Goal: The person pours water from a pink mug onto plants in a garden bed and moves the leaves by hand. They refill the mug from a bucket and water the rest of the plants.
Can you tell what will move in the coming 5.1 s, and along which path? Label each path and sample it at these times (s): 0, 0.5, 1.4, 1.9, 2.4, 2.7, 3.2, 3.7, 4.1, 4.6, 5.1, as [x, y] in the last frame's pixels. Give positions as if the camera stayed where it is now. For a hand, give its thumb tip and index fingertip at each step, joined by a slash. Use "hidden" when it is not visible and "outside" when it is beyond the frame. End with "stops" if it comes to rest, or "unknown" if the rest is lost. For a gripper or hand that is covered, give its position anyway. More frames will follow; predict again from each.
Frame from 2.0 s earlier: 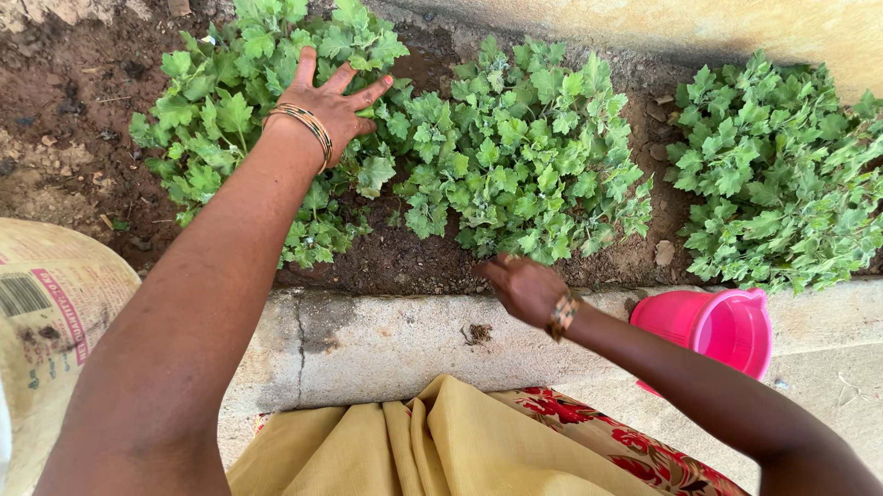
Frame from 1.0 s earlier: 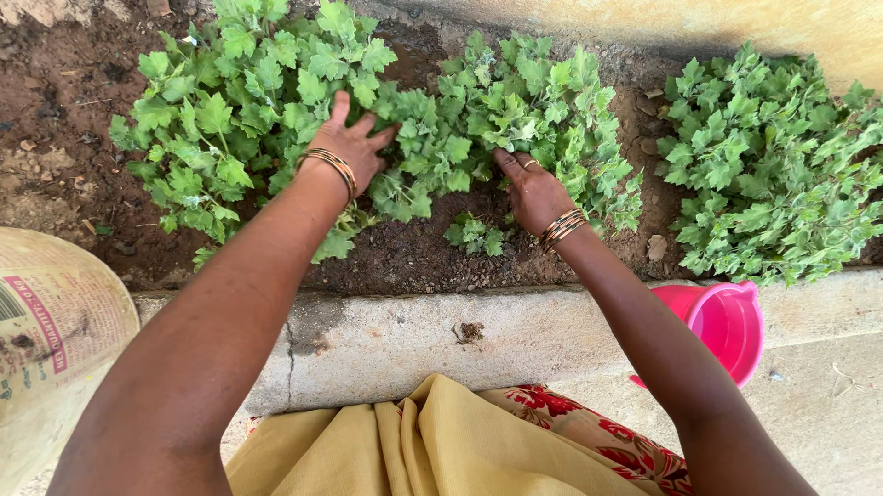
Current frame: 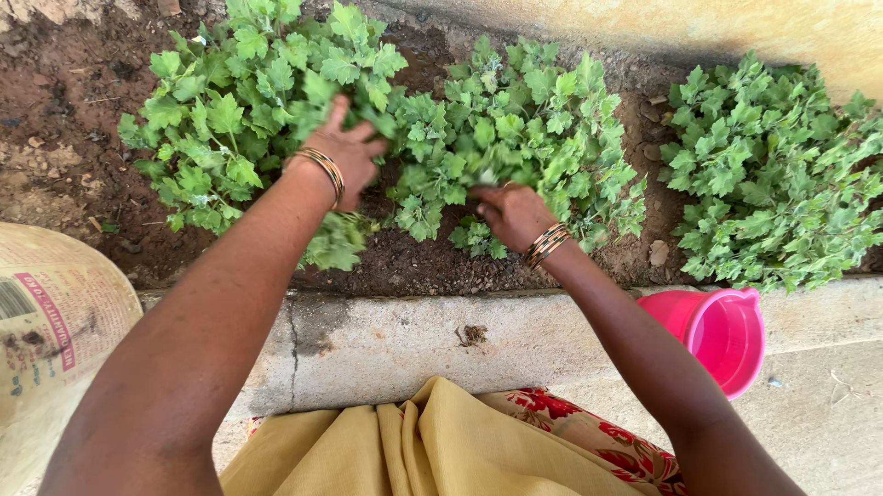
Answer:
left hand: [344, 211]/[358, 186] [396, 217]/[438, 214] [367, 177]/[403, 155] [401, 205]/[442, 197] [381, 183]/[410, 179] [380, 182]/[407, 180] [385, 182]/[402, 184] [381, 185]/[396, 191] [387, 181]/[396, 189] [397, 186]/[432, 173] [413, 218]/[465, 193]
right hand: [485, 206]/[473, 189] [480, 205]/[462, 180] [463, 224]/[449, 204] [548, 240]/[540, 239] [523, 257]/[501, 243] [499, 261]/[474, 250] [500, 257]/[494, 247] [475, 256]/[473, 245] [469, 259]/[467, 251] [478, 276]/[479, 268] [515, 222]/[515, 165]

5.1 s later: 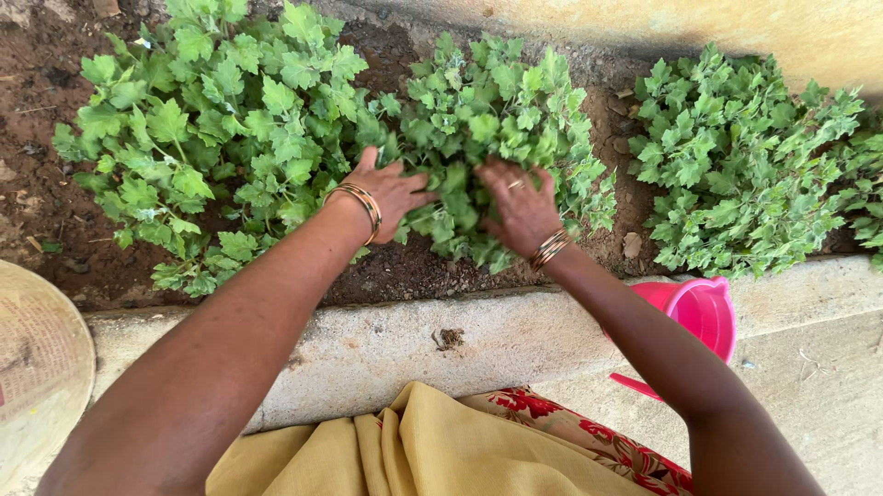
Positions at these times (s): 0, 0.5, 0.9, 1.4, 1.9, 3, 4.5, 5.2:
left hand: [378, 224]/[430, 195] [356, 244]/[401, 212] [359, 241]/[402, 211] [411, 205]/[463, 173] [408, 238]/[465, 203] [424, 261]/[479, 227] [437, 218]/[482, 205] [420, 213]/[471, 202]
right hand: [483, 221]/[480, 164] [504, 203]/[506, 149] [493, 170]/[519, 129] [423, 235]/[448, 178] [428, 258]/[434, 217] [475, 244]/[471, 223] [505, 274]/[505, 266] [551, 260]/[568, 258]

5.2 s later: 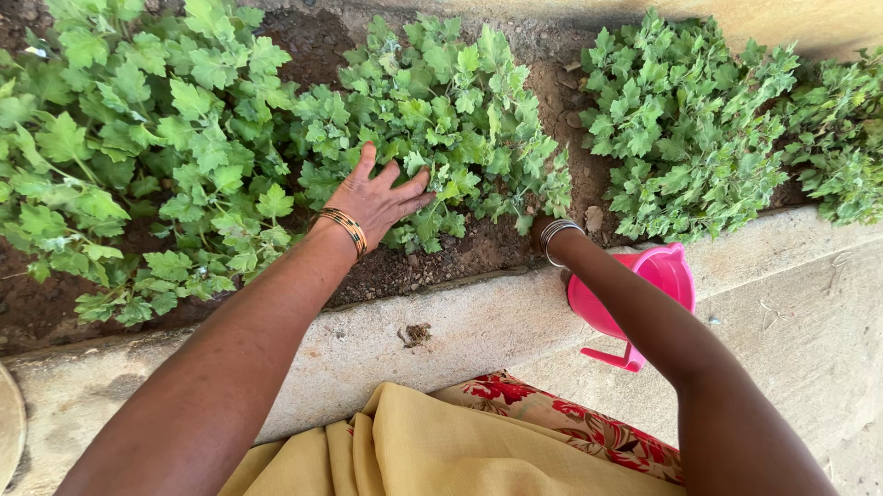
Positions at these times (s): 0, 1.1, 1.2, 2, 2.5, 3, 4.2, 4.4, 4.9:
pink plastic mug: [635, 293] [635, 293] [635, 293] [635, 293] [635, 293] [635, 293] [635, 293] [635, 293] [637, 319]
left hand: [380, 211]/[432, 195] [384, 204]/[430, 191] [386, 204]/[431, 191] [381, 202]/[430, 188] [378, 202]/[431, 189] [375, 209]/[430, 189] [357, 221]/[425, 191] [347, 224]/[419, 195] [419, 251]/[466, 217]
right hand: [523, 246]/[540, 242] [408, 276]/[387, 263] [404, 278]/[384, 265] [427, 331]/[411, 335] [423, 356]/[403, 336] [384, 329]/[380, 330] [442, 273]/[413, 252] [598, 216]/[596, 191] [650, 338]/[673, 315]

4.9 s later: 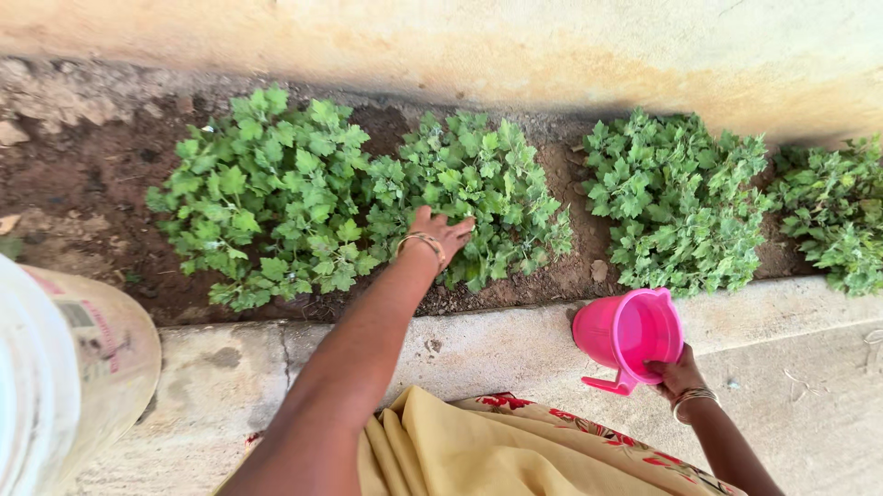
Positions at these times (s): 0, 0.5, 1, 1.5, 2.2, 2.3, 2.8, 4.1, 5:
pink plastic mug: [629, 336] [642, 256] [599, 191] [573, 191] [533, 198] [530, 196] [523, 191] [532, 191] [540, 187]
left hand: [427, 265]/[468, 237] [455, 246]/[458, 222] [398, 205]/[420, 169] [381, 240]/[406, 206] [401, 222]/[414, 207] [390, 229]/[410, 205] [372, 267]/[381, 248] [392, 209]/[399, 207] [410, 222]/[418, 222]
right hand: [642, 355]/[665, 334] [667, 273]/[683, 241] [624, 199]/[635, 167] [595, 198]/[613, 156] [566, 202]/[576, 163] [563, 200]/[574, 160] [553, 195]/[565, 152] [568, 192]/[579, 148] [578, 191]/[590, 148]

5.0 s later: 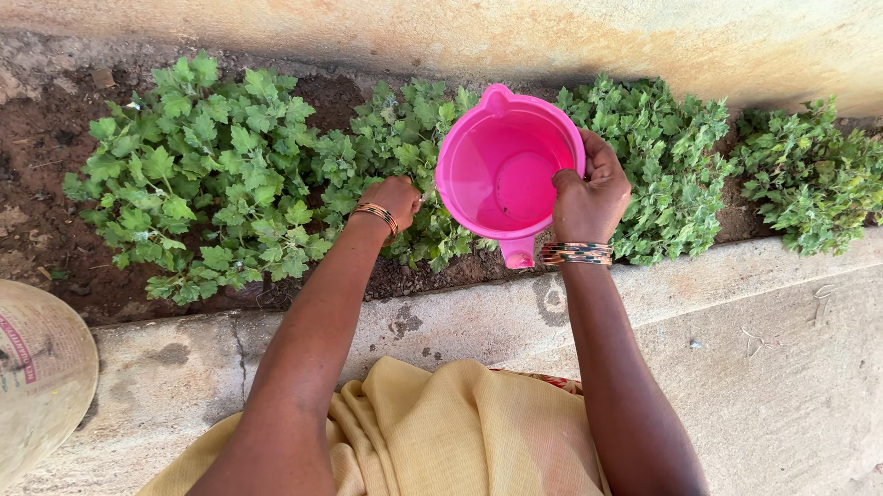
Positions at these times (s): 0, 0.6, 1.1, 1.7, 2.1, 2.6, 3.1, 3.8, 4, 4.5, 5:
pink plastic mug: [510, 167] [525, 166] [531, 164] [533, 167] [532, 172] [534, 172] [529, 174] [526, 174] [527, 174] [530, 169] [535, 163]
left hand: [403, 215]/[411, 214] [413, 226]/[452, 199] [387, 245]/[400, 226] [411, 241]/[412, 237] [400, 217]/[425, 208] [398, 215]/[427, 213] [397, 214]/[421, 217] [401, 221]/[420, 228] [399, 224]/[419, 225] [391, 215]/[432, 185] [392, 246]/[408, 230]
right hand: [564, 178]/[575, 134] [578, 179]/[590, 135] [584, 177]/[597, 132] [587, 178]/[598, 136] [586, 179]/[598, 136] [587, 178]/[599, 136] [586, 180]/[593, 139] [577, 179]/[590, 133] [578, 179]/[591, 134] [584, 178]/[595, 135] [593, 173]/[602, 132]

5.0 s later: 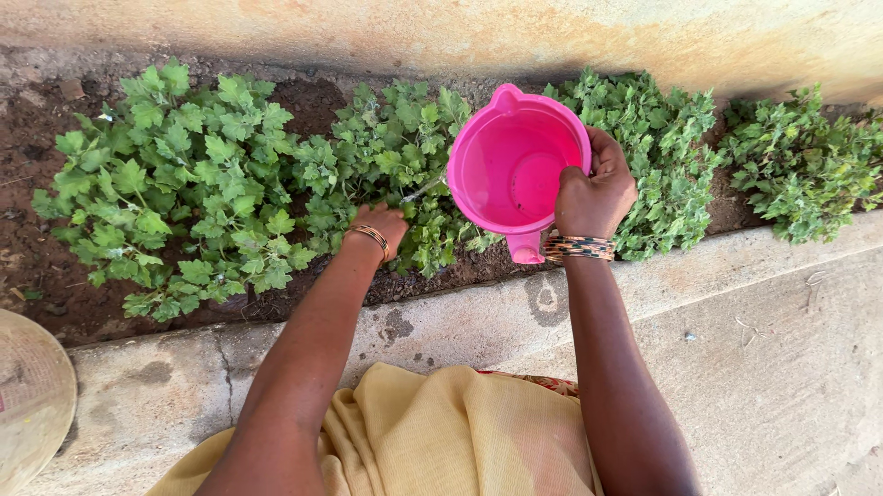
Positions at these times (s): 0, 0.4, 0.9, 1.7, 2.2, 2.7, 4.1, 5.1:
pink plastic mug: [519, 164] [519, 160] [514, 159] [492, 152] [492, 152] [476, 153] [530, 161] [542, 163]
left hand: [379, 252]/[395, 235] [372, 273]/[386, 255] [380, 253]/[394, 238] [354, 245]/[368, 228] [336, 227]/[326, 190] [371, 249]/[364, 230] [396, 258]/[416, 235] [421, 238]/[424, 224]
right hand: [577, 173]/[584, 131] [578, 170]/[585, 128] [574, 168]/[577, 125] [555, 161]/[556, 120] [553, 161]/[557, 120] [540, 158]/[539, 116] [595, 170]/[598, 131] [605, 174]/[608, 135]

